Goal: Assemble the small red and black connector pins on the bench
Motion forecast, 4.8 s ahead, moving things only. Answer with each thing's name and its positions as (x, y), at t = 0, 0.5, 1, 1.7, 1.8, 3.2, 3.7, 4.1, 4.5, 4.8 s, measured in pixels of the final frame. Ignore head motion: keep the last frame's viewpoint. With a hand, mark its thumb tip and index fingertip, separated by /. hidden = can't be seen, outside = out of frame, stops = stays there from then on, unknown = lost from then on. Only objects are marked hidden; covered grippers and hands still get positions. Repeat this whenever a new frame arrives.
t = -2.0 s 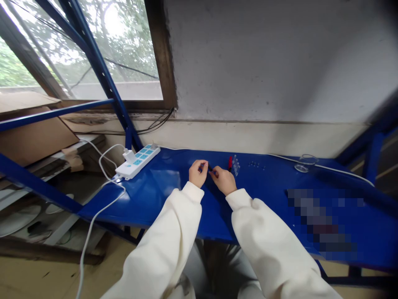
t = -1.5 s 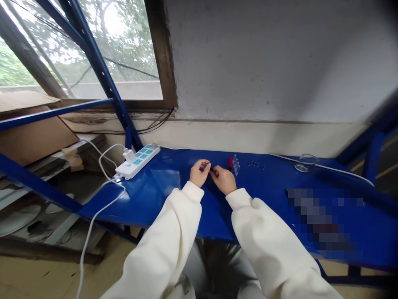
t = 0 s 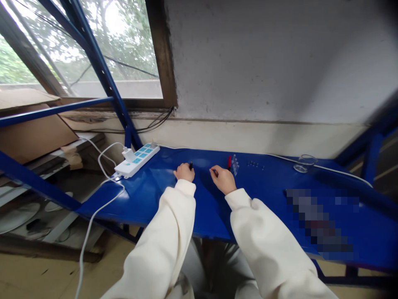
black connector pin: hidden hidden hidden hidden (226, 172) (218, 166) (220, 167) (222, 168) stops
left hand: (192, 169)/(191, 170) (193, 169)/(189, 166) (221, 173)/(224, 164) (227, 175)/(230, 170) (226, 174)/(227, 172) (218, 167)/(218, 165) (223, 169)/(225, 159) (222, 170)/(226, 158) (224, 172)/(228, 163) (225, 170)/(226, 168)
right hand: (212, 170)/(211, 171) (212, 169)/(211, 170) (244, 160)/(244, 158) (236, 175)/(240, 173) (235, 175)/(239, 174) (229, 175)/(226, 175) (229, 174)/(228, 173) stops

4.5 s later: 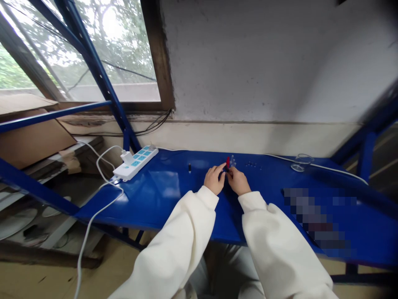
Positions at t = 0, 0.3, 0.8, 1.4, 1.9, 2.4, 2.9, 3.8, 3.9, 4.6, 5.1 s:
black connector pin: (223, 170) (222, 171) (223, 172) (202, 158) (195, 167) (195, 167) (195, 167) (199, 168) stops
red connector pin: hidden hidden hidden hidden hidden hidden hidden (228, 166) (229, 165) (221, 166) (219, 168)
left hand: (223, 173)/(226, 164) (223, 171)/(224, 169) (224, 172)/(224, 172) (202, 156)/(202, 156) (195, 164)/(195, 164) (195, 164)/(195, 164) (194, 164)/(195, 165) (226, 171)/(230, 160) (227, 172)/(231, 161) (218, 167)/(219, 167) (215, 169)/(214, 168)
right hand: (228, 174)/(226, 171) (227, 174)/(225, 171) (226, 175)/(226, 174) (222, 175)/(222, 168) (223, 174)/(221, 169) (223, 175)/(222, 170) (225, 174)/(224, 171) (234, 172)/(235, 172) (233, 172)/(235, 171) (233, 171)/(233, 171) (226, 174)/(226, 176)

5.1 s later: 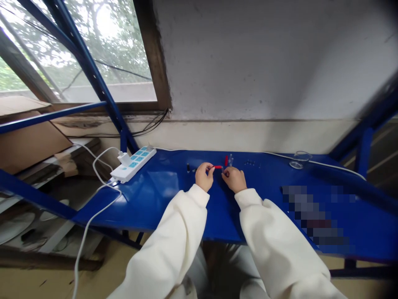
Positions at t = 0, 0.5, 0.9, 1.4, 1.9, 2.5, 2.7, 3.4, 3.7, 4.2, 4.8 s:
red connector pin: (218, 168) (222, 170) (220, 172) (204, 167) stops
red connector pin: hidden hidden hidden hidden hidden hidden (227, 161) (227, 161) (227, 163) (221, 171) (221, 169)
left hand: (213, 168)/(213, 167) (220, 172)/(223, 167) (218, 172)/(218, 172) (204, 163)/(205, 163) (202, 164)/(203, 164) (210, 161)/(212, 158) (222, 169)/(228, 159) (227, 165)/(227, 164) (226, 165)/(227, 166) (219, 172)/(219, 169) (220, 169)/(219, 168)
right hand: (224, 174)/(225, 175) (224, 173)/(225, 175) (223, 174)/(223, 175) (222, 172)/(222, 171) (223, 173)/(222, 172) (232, 172)/(231, 171) (230, 174)/(230, 169) (229, 174)/(229, 167) (228, 173)/(228, 167) (227, 172)/(227, 166) (228, 172)/(225, 168)

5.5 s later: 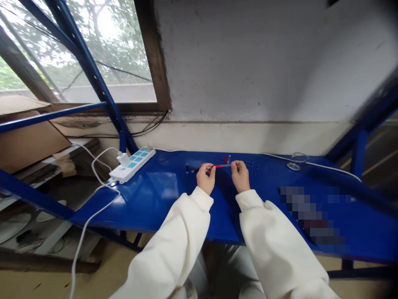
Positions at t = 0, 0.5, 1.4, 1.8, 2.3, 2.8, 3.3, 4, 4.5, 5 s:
red connector pin: (217, 167) (219, 166) (223, 169) (223, 159) (208, 167) (208, 168) (206, 170) (203, 170) stops
left hand: (215, 167)/(213, 166) (216, 167)/(214, 165) (221, 171)/(221, 168) (223, 160)/(223, 159) (208, 165)/(209, 165) (207, 165)/(208, 165) (208, 166)/(208, 164) (206, 161)/(209, 162) (221, 178)/(219, 185) (220, 177)/(219, 185)
right hand: (233, 163)/(232, 165) (231, 163)/(230, 166) (229, 164)/(226, 165) (230, 164)/(226, 163) (228, 165)/(225, 164) (228, 165)/(224, 164) (228, 165)/(225, 164) (227, 168)/(225, 169) (230, 167)/(233, 163) (223, 163)/(227, 163)

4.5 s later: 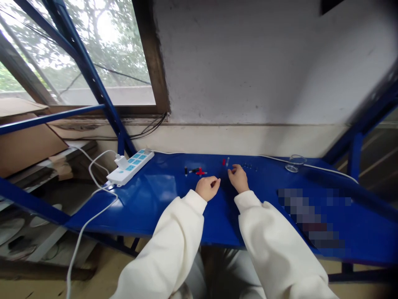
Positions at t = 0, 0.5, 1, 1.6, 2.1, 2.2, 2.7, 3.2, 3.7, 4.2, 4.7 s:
red connector pin: (224, 163) (224, 163) (219, 166) (216, 174) (215, 171) (214, 171) (216, 172) (216, 171) (211, 170) stops
left hand: (219, 180)/(218, 188) (219, 180)/(218, 188) (215, 175)/(215, 164) (214, 176)/(217, 172) (211, 173)/(211, 170) (211, 173)/(211, 170) (213, 175)/(213, 172) (210, 171)/(209, 170) (199, 167)/(202, 169) (210, 172)/(210, 178) (213, 177)/(211, 185)
right hand: (229, 169)/(231, 165) (222, 165)/(225, 165) (219, 169)/(221, 170) (218, 175)/(216, 177) (219, 175)/(217, 174) (220, 175)/(217, 173) (223, 173)/(219, 170) (216, 175)/(216, 174) (210, 173)/(211, 175) (213, 176)/(213, 173) (220, 176)/(217, 177)

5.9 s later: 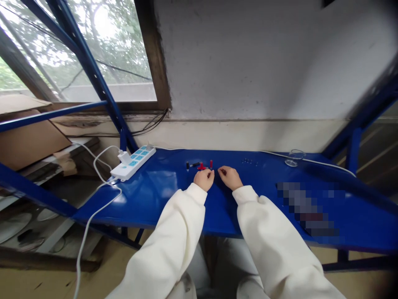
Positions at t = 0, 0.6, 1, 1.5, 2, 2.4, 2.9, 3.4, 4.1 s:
red connector pin: (211, 164) (214, 166) (217, 166) (219, 166) (220, 165) (216, 165) (214, 168) (216, 166) (225, 156)
clear plastic sleeve: hidden hidden hidden hidden hidden (224, 160) (215, 162) hidden hidden
left hand: (213, 171)/(212, 179) (214, 168)/(211, 156) (212, 167)/(215, 164) (215, 165)/(215, 164) (217, 165)/(216, 165) (214, 162)/(213, 166) (213, 163)/(214, 164) unknown
right hand: (220, 171)/(218, 172) (222, 169)/(219, 170) (222, 167)/(220, 169) (225, 160)/(225, 172) (226, 160)/(227, 172) (232, 157)/(230, 168) (217, 167)/(216, 169) (217, 168)/(219, 170) (225, 158)/(225, 159)

